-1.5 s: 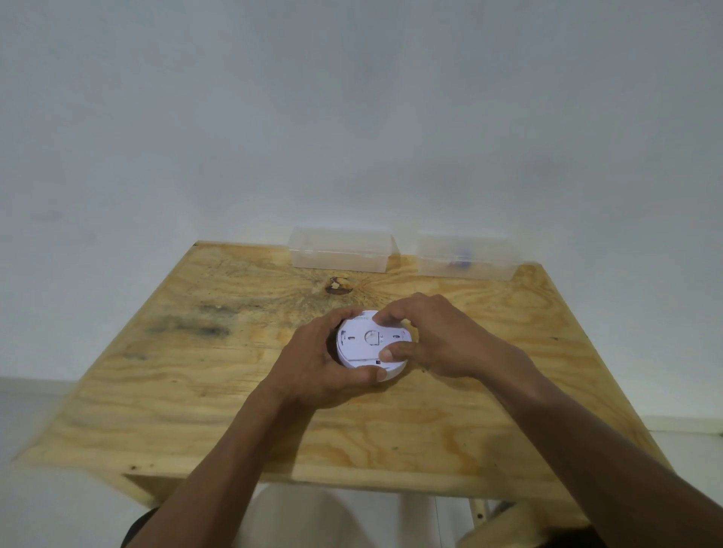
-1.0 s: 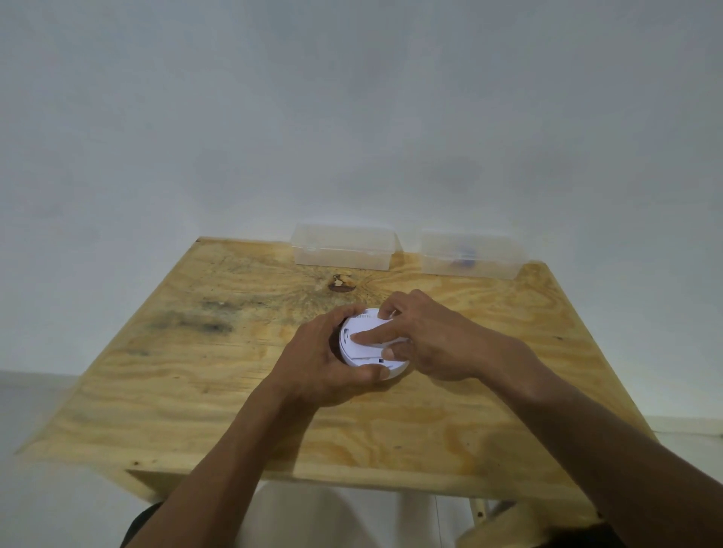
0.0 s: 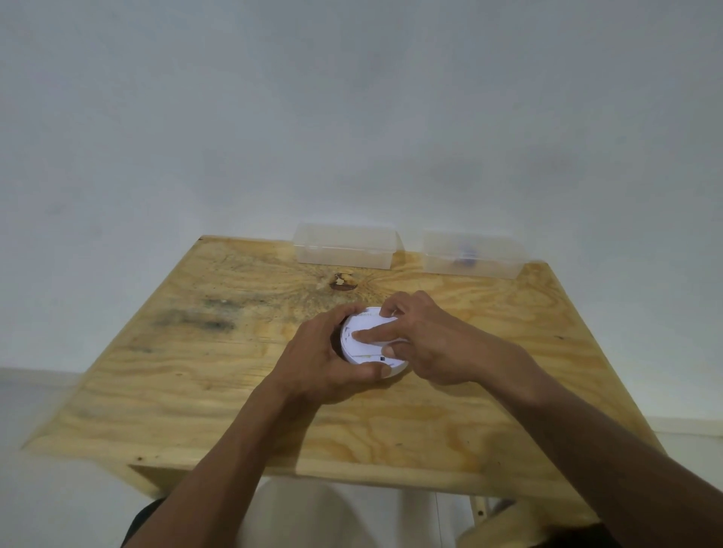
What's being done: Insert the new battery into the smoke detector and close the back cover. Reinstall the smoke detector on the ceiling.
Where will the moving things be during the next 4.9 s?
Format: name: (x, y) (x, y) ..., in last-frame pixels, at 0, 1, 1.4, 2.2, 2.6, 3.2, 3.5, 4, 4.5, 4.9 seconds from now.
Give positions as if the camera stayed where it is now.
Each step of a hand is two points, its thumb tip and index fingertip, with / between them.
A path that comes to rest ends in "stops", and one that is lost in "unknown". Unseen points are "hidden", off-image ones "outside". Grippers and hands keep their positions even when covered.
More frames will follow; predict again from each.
round white smoke detector: (375, 342) (375, 343) (376, 335) (391, 323) (395, 320) (407, 314) (407, 313) (406, 311) stops
left hand: (388, 368)/(375, 311) (374, 385)/(363, 316) (373, 353)/(366, 316) (365, 327)/(370, 311) (369, 321)/(371, 312) (381, 313)/(385, 304) (379, 312)/(384, 302) (379, 311)/(383, 301) (380, 309)/(381, 292) (382, 311)/(381, 290)
right hand: (384, 342)/(354, 327) (405, 347)/(382, 320) (380, 371)/(378, 317) (417, 328)/(409, 313) (425, 321)/(419, 311) (435, 312)/(429, 308) (435, 311)/(429, 307) (435, 309)/(427, 304) (432, 322)/(430, 302) (433, 323)/(432, 302)

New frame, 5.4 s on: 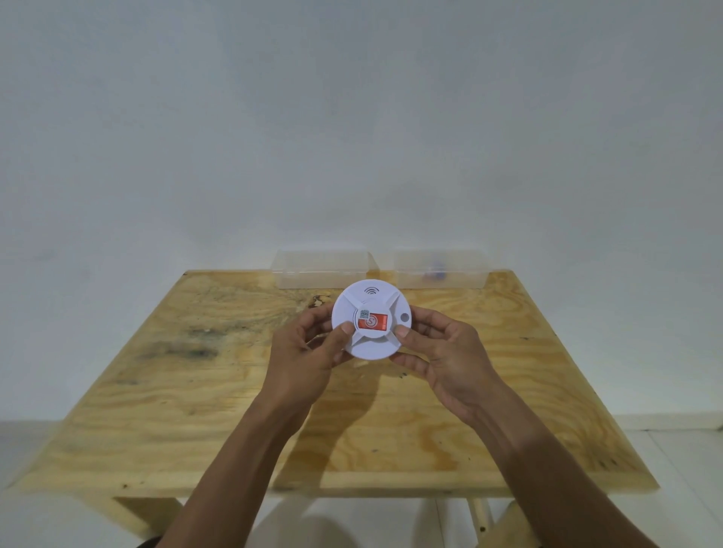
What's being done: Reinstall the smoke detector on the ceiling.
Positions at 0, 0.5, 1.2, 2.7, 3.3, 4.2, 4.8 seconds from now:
round white smoke detector: (372, 320) (371, 318) (373, 316) (359, 188) outside outside outside
left hand: (349, 326)/(347, 307) (349, 325)/(349, 306) (350, 323)/(350, 306) (341, 190)/(335, 182) outside outside outside
right hand: (396, 332)/(397, 313) (396, 331)/(397, 313) (400, 330)/(400, 310) (387, 195)/(390, 178) outside outside outside

